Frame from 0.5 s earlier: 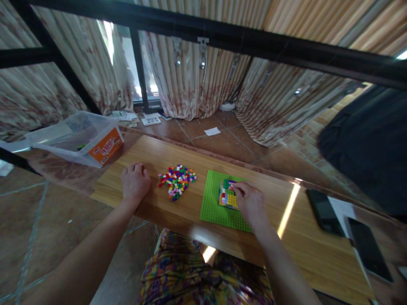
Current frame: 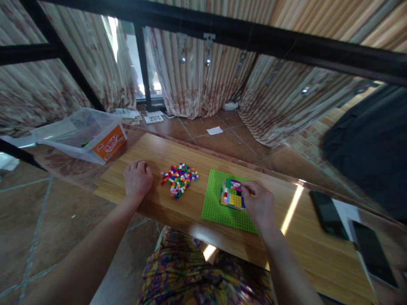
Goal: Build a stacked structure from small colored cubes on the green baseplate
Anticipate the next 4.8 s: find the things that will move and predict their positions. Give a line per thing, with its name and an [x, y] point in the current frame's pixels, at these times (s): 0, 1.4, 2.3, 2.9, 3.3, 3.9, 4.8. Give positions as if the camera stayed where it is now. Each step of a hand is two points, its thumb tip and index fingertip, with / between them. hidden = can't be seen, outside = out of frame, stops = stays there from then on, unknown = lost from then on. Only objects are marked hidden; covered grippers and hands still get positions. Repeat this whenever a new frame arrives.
small lilac cube: hidden hidden hidden [175, 192] [183, 189] [251, 192] [240, 183]
right hand: [243, 186]/[238, 187] [237, 183]/[234, 185] [181, 196]/[178, 199] [174, 192]/[175, 194] [185, 191]/[181, 192] [249, 191]/[247, 189] [247, 189]/[236, 187]

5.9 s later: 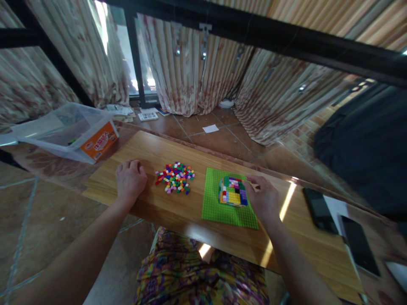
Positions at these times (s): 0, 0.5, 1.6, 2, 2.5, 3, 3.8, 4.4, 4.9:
small purple cube: hidden hidden hidden hidden [186, 189] [192, 190] [212, 197] [239, 190] [235, 187]
right hand: [245, 180]/[244, 178] [239, 180]/[237, 179] [245, 184]/[240, 183] [235, 190]/[235, 184] [186, 192]/[188, 190] [194, 190]/[189, 191] [213, 199]/[213, 194] [242, 192]/[238, 187] [238, 191]/[232, 183]

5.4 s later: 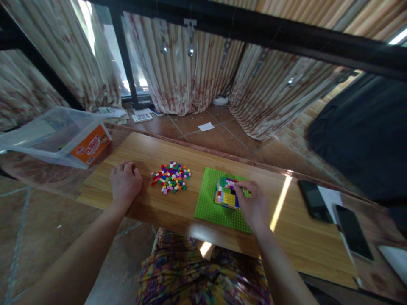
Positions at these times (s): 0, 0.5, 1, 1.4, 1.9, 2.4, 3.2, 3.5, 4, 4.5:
small dark green cube: hidden hidden hidden hidden hidden hidden [183, 189] [185, 188] [209, 202] [232, 188]
right hand: [237, 185]/[234, 187] [235, 185]/[231, 188] [233, 183]/[235, 185] [232, 182]/[235, 178] [231, 182]/[232, 179] [230, 182]/[231, 180] [189, 192]/[185, 192] [186, 191]/[185, 190] [209, 203]/[208, 203] [236, 188]/[232, 189]

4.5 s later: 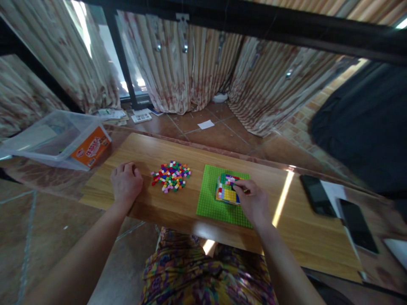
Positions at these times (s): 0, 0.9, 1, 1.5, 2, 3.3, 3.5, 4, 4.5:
small green cube: hidden hidden hidden hidden [185, 188] [240, 182] [237, 180] stops
right hand: [236, 185]/[233, 186] [234, 190]/[231, 182] [232, 191]/[231, 183] [238, 189]/[236, 179] [190, 194]/[183, 190] [242, 183]/[238, 183] [239, 182]/[234, 182] stops

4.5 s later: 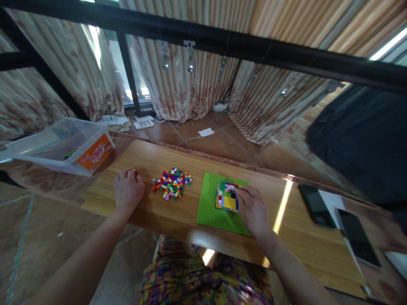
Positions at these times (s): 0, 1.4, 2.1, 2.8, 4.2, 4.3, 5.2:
small red cube: hidden [187, 186] [243, 188] [244, 188] hidden hidden hidden
right hand: [239, 193]/[232, 192] [189, 189]/[187, 190] [245, 191]/[240, 188] [244, 189]/[243, 185] [233, 185]/[230, 183] [207, 196]/[205, 192] [171, 199]/[171, 202]

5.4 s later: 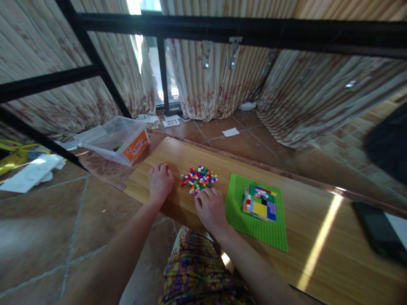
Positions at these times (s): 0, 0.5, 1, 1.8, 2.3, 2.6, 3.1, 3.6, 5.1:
small green cube: [196, 196] [227, 196] [281, 196] [275, 191] [273, 191] hidden hidden hidden hidden
small yellow cube: hidden hidden hidden hidden hidden hidden hidden [216, 177] [272, 191]
right hand: [198, 197]/[197, 201] [231, 201]/[223, 197] [284, 196]/[278, 197] [275, 193]/[275, 189] [273, 192]/[273, 188] [287, 194]/[285, 190] [231, 186]/[224, 183] [218, 181]/[214, 182] [273, 192]/[270, 192]

